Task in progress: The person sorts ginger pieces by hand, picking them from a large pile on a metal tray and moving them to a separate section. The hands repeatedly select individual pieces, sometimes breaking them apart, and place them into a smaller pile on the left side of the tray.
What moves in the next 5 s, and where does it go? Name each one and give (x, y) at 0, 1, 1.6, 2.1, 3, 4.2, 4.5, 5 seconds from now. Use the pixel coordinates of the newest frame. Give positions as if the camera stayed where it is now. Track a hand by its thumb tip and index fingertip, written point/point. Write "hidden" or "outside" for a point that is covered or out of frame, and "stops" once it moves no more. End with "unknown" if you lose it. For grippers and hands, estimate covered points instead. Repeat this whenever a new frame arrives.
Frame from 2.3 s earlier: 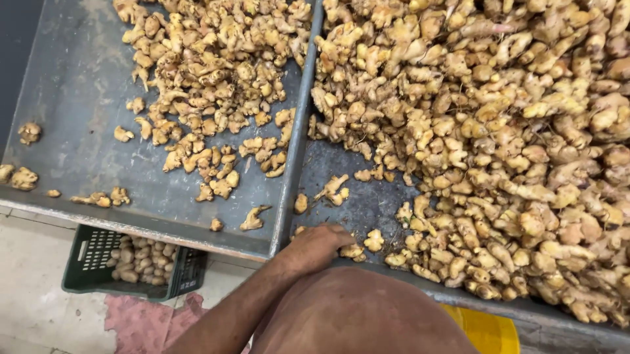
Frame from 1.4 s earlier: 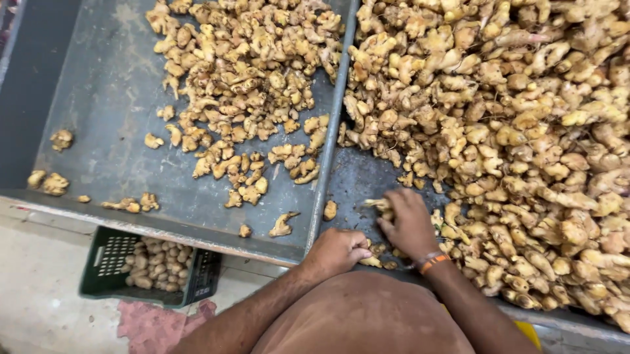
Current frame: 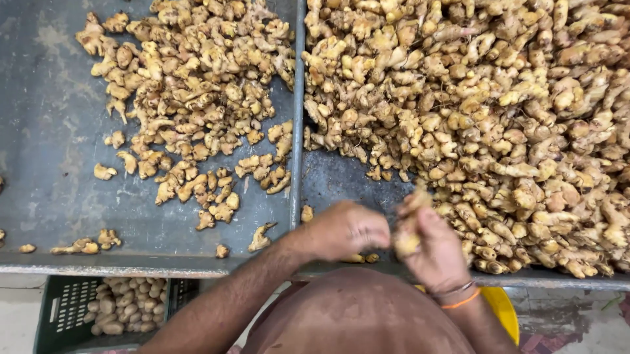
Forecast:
long-stemmed ginger piece: (411, 218) (371, 234) (383, 235) (370, 245) hidden hidden hidden hidden
small oval ginger piece: (307, 213) (307, 213) (307, 213) (307, 213) (307, 213) hidden hidden (337, 225)
left hand: (388, 243)/(384, 245) (351, 252)/(356, 240) (342, 256)/(361, 255) (349, 270)/(356, 260) (158, 80)/(106, 9) (329, 261)/(328, 254) (324, 259)/(327, 256) (343, 241)/(354, 233)
right hand: (424, 210)/(408, 201) (374, 241)/(378, 228) (377, 245)/(379, 243) (367, 264)/(364, 256) (275, 126)/(274, 91) (356, 261)/(353, 244) (352, 262)/(355, 254) (389, 257)/(391, 251)

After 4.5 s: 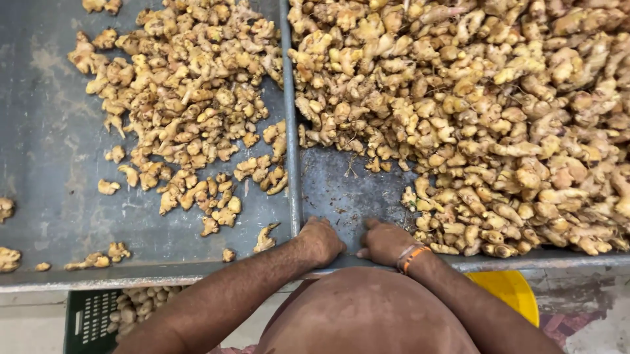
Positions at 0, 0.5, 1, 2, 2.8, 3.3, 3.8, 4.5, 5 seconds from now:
small oval ginger piece: hidden (341, 222) (328, 222) hidden hidden hidden hidden hidden hidden
small ginger scrap: hidden hidden hidden (392, 247) (429, 210) outside hidden hidden hidden
small pale ginger piece: hidden hidden hidden hidden hidden (401, 229) (400, 220) (399, 206) hidden
left hand: (331, 257)/(335, 254) (347, 238)/(358, 229) (333, 212)/(343, 194) (148, 46)/(128, 66) (389, 258)/(402, 253) (404, 236)/(407, 229) (429, 199)/(429, 189) (408, 183)/(407, 198) unknown
right hand: (360, 258)/(363, 250) (397, 251)/(399, 245) (407, 238)/(404, 237) (391, 250)/(404, 231) (445, 218)/(433, 205) outside (592, 112)/(593, 106) (593, 123)/(589, 120) outside

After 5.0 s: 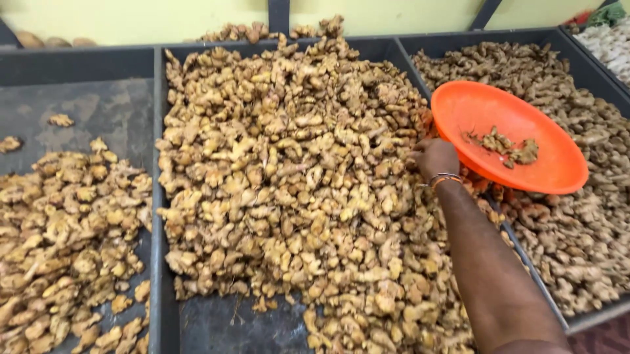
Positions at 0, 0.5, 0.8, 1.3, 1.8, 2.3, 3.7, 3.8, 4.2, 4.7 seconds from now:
small pale ginger piece: hidden hidden hidden outside outside outside (107, 342) (7, 294) hidden hidden
right hand: (411, 152)/(416, 147) (421, 138)/(426, 140) (430, 188)/(429, 191) (312, 332)/(311, 332) (303, 337)/(297, 316) (291, 351)/(292, 334) (305, 328)/(305, 315) (326, 337)/(325, 327) outside/(345, 335) (345, 331)/(388, 323)

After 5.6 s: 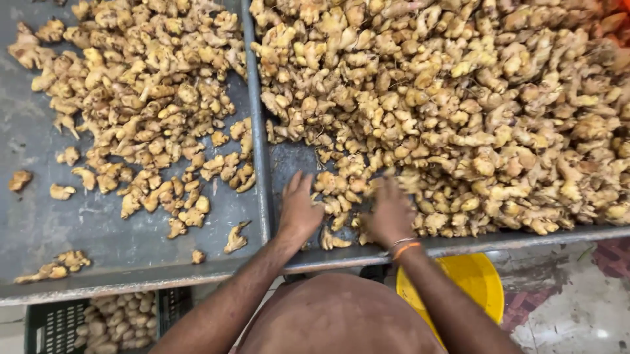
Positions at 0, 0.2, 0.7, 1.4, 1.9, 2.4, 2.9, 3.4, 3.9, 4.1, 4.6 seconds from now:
ginger finger with root hairs: hidden hidden hidden (358, 208) (351, 212) (363, 225) (373, 197) (390, 177) (358, 182) (362, 182) (386, 186)
left hand: (321, 207)/(309, 176) (322, 202)/(320, 174) (351, 211)/(355, 209) (350, 206)/(356, 200) (357, 225)/(362, 205) (348, 232)/(364, 198) (366, 208)/(356, 206) (332, 164)/(334, 163) (356, 198)/(367, 188) (356, 188)/(356, 199) (364, 237)/(362, 245)
right hand: (366, 210)/(385, 175) (370, 220)/(365, 199) (386, 211)/(379, 192) (367, 215)/(359, 204) (360, 225)/(358, 212) (365, 233)/(373, 211) (377, 187)/(367, 195) (413, 159)/(399, 156) (361, 186)/(360, 172) (359, 189)/(361, 173) (397, 174)/(387, 179)

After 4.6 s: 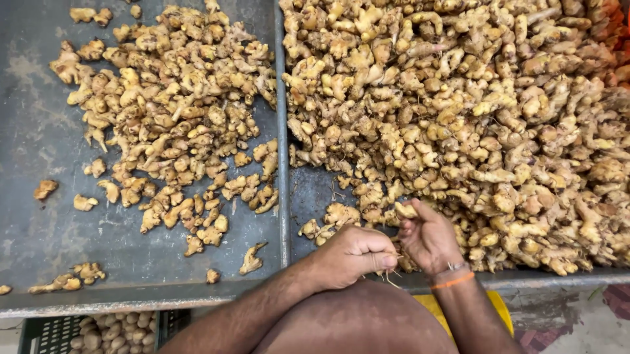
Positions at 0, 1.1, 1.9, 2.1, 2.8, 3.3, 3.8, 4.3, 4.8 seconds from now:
ginger finger with root hairs: (406, 209) (370, 184) hidden hidden hidden hidden hidden hidden hidden
broad knobby ginger piece: (342, 214) (342, 214) (342, 214) (342, 214) (342, 214) (317, 193) (336, 209) (297, 164) (235, 93)
rounded pale ginger knob: hidden hidden hidden hidden hidden hidden (420, 202) (421, 210) (299, 90)
left hand: (392, 257)/(388, 265) (330, 205)/(327, 213) (454, 219)/(477, 191) (464, 194)/(478, 164) (319, 214)/(322, 191) (325, 206)/(312, 188) (345, 221)/(334, 209) (346, 249)/(343, 230) (271, 113)/(219, 86)
right hand: (417, 199)/(407, 203) (360, 184)/(363, 176) (451, 185)/(432, 181) (535, 172)/(530, 169) (412, 203)/(403, 200) (350, 248)/(349, 244) (416, 215)/(412, 199) (417, 221)/(417, 205) (358, 161)/(359, 122)

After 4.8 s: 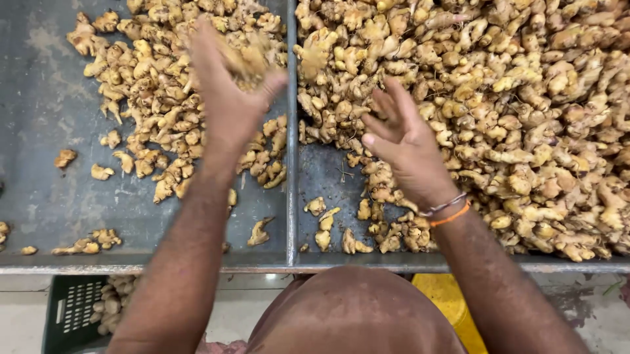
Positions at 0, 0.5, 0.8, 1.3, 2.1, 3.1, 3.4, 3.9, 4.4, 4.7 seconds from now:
handful of small ginger pieces: (323, 220) (333, 224) (337, 226) (343, 228) hidden (318, 140) hidden hidden hidden hidden
handful of knobby ginger: (379, 178) (379, 178) (379, 178) (379, 178) (379, 178) (379, 178) (379, 178) (399, 195) (348, 109) (312, 20)
left hand: (283, 83)/(230, 51) (331, 220)/(336, 205) (325, 221)/(332, 210) (333, 235)/(343, 219) (324, 229)/(340, 209) (323, 142)/(327, 123) (304, 92)/(316, 66) (386, 211)/(394, 193) (327, 105)/(329, 104) (306, 27)/(304, 29)
right hand: (371, 137)/(375, 95) (395, 212)/(393, 204) (416, 214)/(414, 198) (419, 205)/(411, 215) (400, 223)/(401, 208) (396, 205)/(397, 188) (375, 252)/(381, 231) (412, 226)/(416, 216) (399, 227)/(412, 187) (409, 222)/(402, 198)

